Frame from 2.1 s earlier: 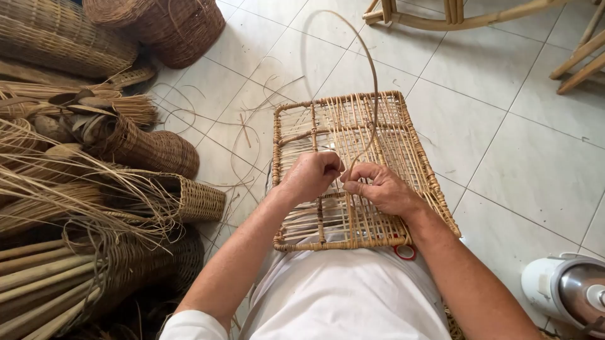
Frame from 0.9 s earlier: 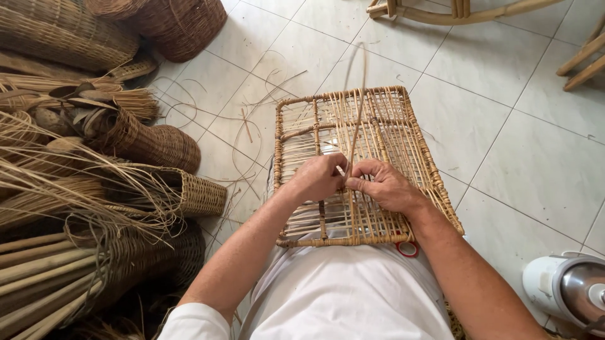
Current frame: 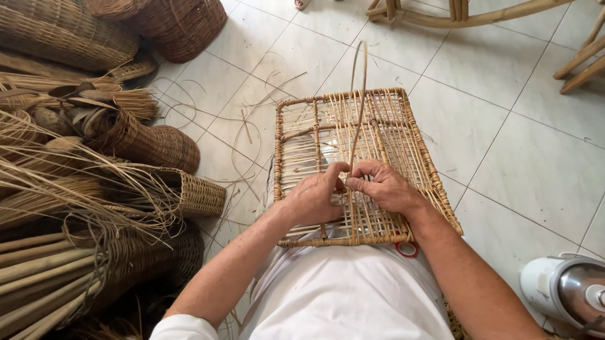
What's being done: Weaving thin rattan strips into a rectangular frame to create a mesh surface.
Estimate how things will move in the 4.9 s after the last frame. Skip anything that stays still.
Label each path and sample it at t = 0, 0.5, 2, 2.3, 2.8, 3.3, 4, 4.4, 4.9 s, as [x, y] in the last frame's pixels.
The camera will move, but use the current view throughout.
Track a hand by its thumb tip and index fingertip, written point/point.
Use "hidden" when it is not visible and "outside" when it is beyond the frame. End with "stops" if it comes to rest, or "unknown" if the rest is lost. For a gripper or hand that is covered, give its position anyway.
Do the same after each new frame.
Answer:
long thin rattan strip: [365, 66] [367, 68] [346, 171] [313, 256] [320, 263] [312, 278] [340, 161] [356, 148] [311, 163]
left hand: [336, 212]/[344, 171] [339, 203]/[341, 200] [241, 285]/[241, 266] [275, 203]/[279, 173] [324, 254]/[336, 249] [203, 328]/outside unknown
right hand: [348, 184]/[352, 189] [349, 184]/[354, 189] [347, 184]/[354, 190] [345, 188]/[352, 191] [344, 186]/[352, 192] [343, 187]/[353, 190] [340, 188]/[344, 192] [346, 173]/[349, 183] [359, 182]/[344, 178]

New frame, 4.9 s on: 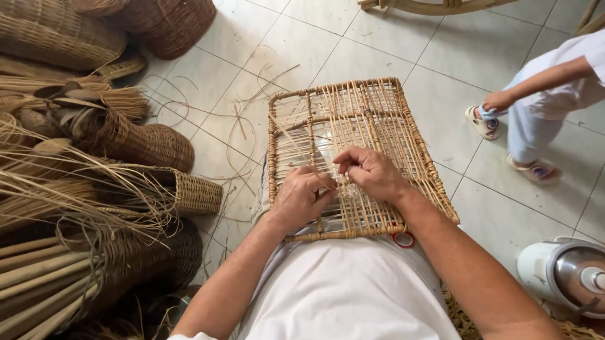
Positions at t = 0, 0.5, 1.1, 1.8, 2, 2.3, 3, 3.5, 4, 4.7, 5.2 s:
long thin rattan strip: [301, 153] [302, 166] [292, 163] [291, 161] [292, 162] [289, 165] [296, 164] [297, 165] [291, 169] [325, 127] [325, 46]
left hand: [334, 195]/[331, 192] [333, 203]/[333, 199] [332, 204]/[331, 201] [335, 205]/[330, 203] [333, 205]/[327, 205] [332, 202]/[330, 202] [332, 202]/[327, 200] [331, 202]/[328, 200] [332, 210]/[327, 207] [333, 158]/[332, 156] [328, 100]/[323, 98]
right hand: [351, 171]/[335, 167] [350, 179]/[337, 182] [349, 179]/[334, 182] [339, 183]/[331, 178] [342, 177]/[331, 178] [348, 177]/[333, 172] [346, 183]/[337, 183] [342, 186]/[338, 182] [343, 182]/[337, 184] [351, 182]/[339, 178] [356, 176]/[337, 169]

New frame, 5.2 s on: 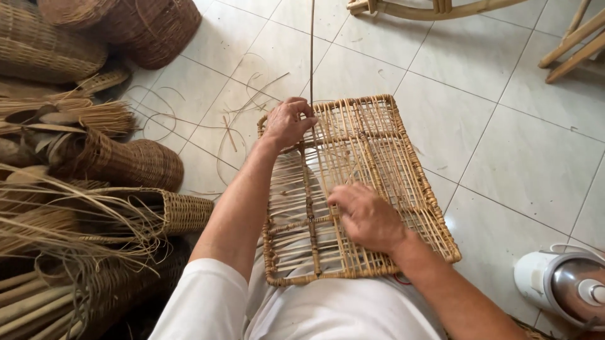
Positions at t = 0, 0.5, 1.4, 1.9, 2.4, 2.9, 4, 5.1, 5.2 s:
rectangular woven rattan frame: [346, 184] [349, 188] [352, 172] [344, 157] [345, 170] [345, 162] [343, 160] [346, 168] [343, 167]
long thin rattan strip: [312, 66] [306, 59] outside [302, 15] [325, 20] [327, 17] [347, 0] [342, 50] [337, 34]
left hand: [317, 123]/[311, 120] [321, 121]/[314, 119] [329, 98]/[320, 102] [320, 83]/[311, 79] [329, 88]/[318, 89] [327, 86]/[320, 88] [325, 90]/[318, 94] [312, 93]/[309, 101] [312, 95]/[310, 98]
right hand: [348, 208]/[328, 201] [431, 190]/[444, 170] [446, 231]/[459, 192] outside/[441, 292] [377, 186]/[413, 142] [361, 203]/[389, 162] [369, 157]/[403, 110] [331, 71]/[339, 20] [329, 70]/[337, 34]

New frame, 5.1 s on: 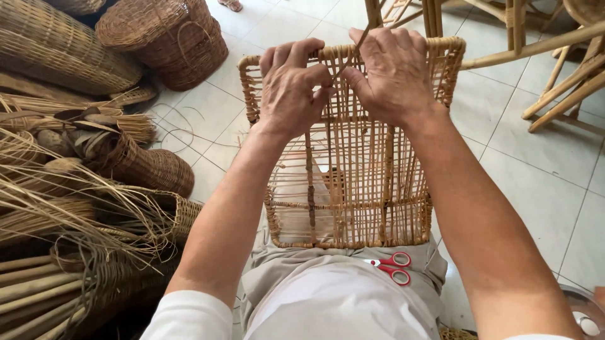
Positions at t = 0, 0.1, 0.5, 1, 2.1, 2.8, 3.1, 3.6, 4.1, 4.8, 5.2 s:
rectangular woven rattan frame: [350, 151] [347, 154] [340, 164] [347, 169] [343, 171] [346, 165] [345, 159] [345, 159] [342, 152] [347, 163] [348, 159]
long thin rattan strip: [355, 47] [352, 38] [332, 44] [311, 70] [312, 61] [304, 51] [298, 79] [226, 74] [258, 52] [370, 71] [347, 115]
left hand: [327, 83]/[324, 88] [326, 88]/[324, 90] [326, 106]/[321, 101] [325, 119]/[319, 118] [325, 119]/[318, 118] [303, 89]/[313, 63] [279, 68]/[281, 69] [186, 67]/[187, 71] [212, 90]/[220, 88] [314, 143]/[317, 142] [277, 138]/[281, 136]
right hand: [345, 63]/[355, 26] [343, 68]/[352, 41] [348, 99]/[347, 79] [342, 142]/[336, 131] [332, 142]/[335, 136] [325, 134]/[328, 144] [328, 127]/[328, 139] [331, 124]/[328, 139] [335, 117]/[330, 130] [338, 131]/[333, 140] [337, 126]/[331, 133]

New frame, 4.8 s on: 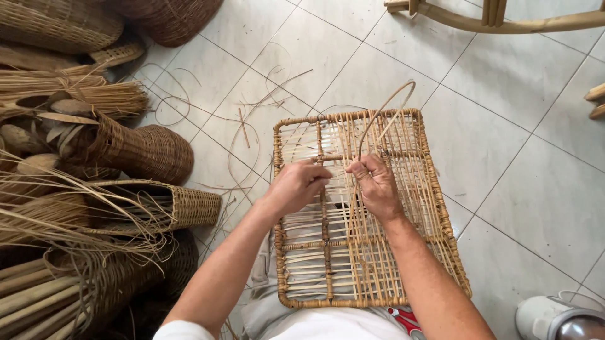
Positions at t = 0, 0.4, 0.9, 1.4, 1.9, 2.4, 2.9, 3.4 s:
long thin rattan strip: [397, 93] [364, 145] [363, 51] [362, 55] [368, 54] [319, 54] [290, 42] [290, 43]
left hand: [325, 182]/[329, 178] [282, 169]/[286, 164] [331, 109]/[333, 106] [329, 112]/[331, 110] [337, 139]/[335, 134] [331, 124]/[328, 123] [327, 126]/[326, 126] [329, 129]/[329, 129]
right hand: [353, 165]/[347, 173] [352, 163]/[345, 170] [353, 162]/[346, 168] [352, 163]/[347, 170] [352, 163]/[347, 171] [344, 163]/[344, 174] [325, 172]/[326, 172] [325, 171]/[327, 170]

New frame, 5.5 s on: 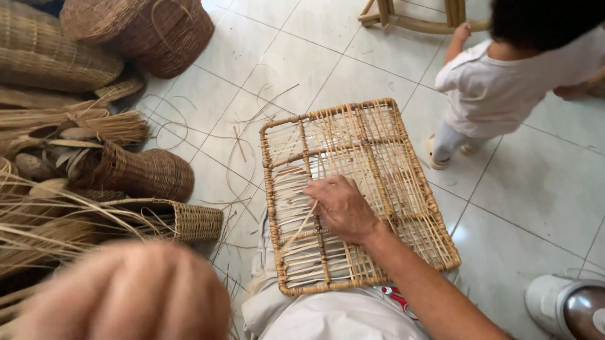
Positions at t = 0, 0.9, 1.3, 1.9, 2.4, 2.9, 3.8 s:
long thin rattan strip: [301, 227] [319, 190] [319, 194] [197, 188] [282, 86] [320, 163] [319, 161]
right hand: [310, 202]/[302, 192] [301, 252]/[325, 265] [305, 263]/[325, 274] [269, 237]/[291, 254] [325, 180]/[342, 172] [328, 175]/[338, 181] [327, 176]/[336, 180]

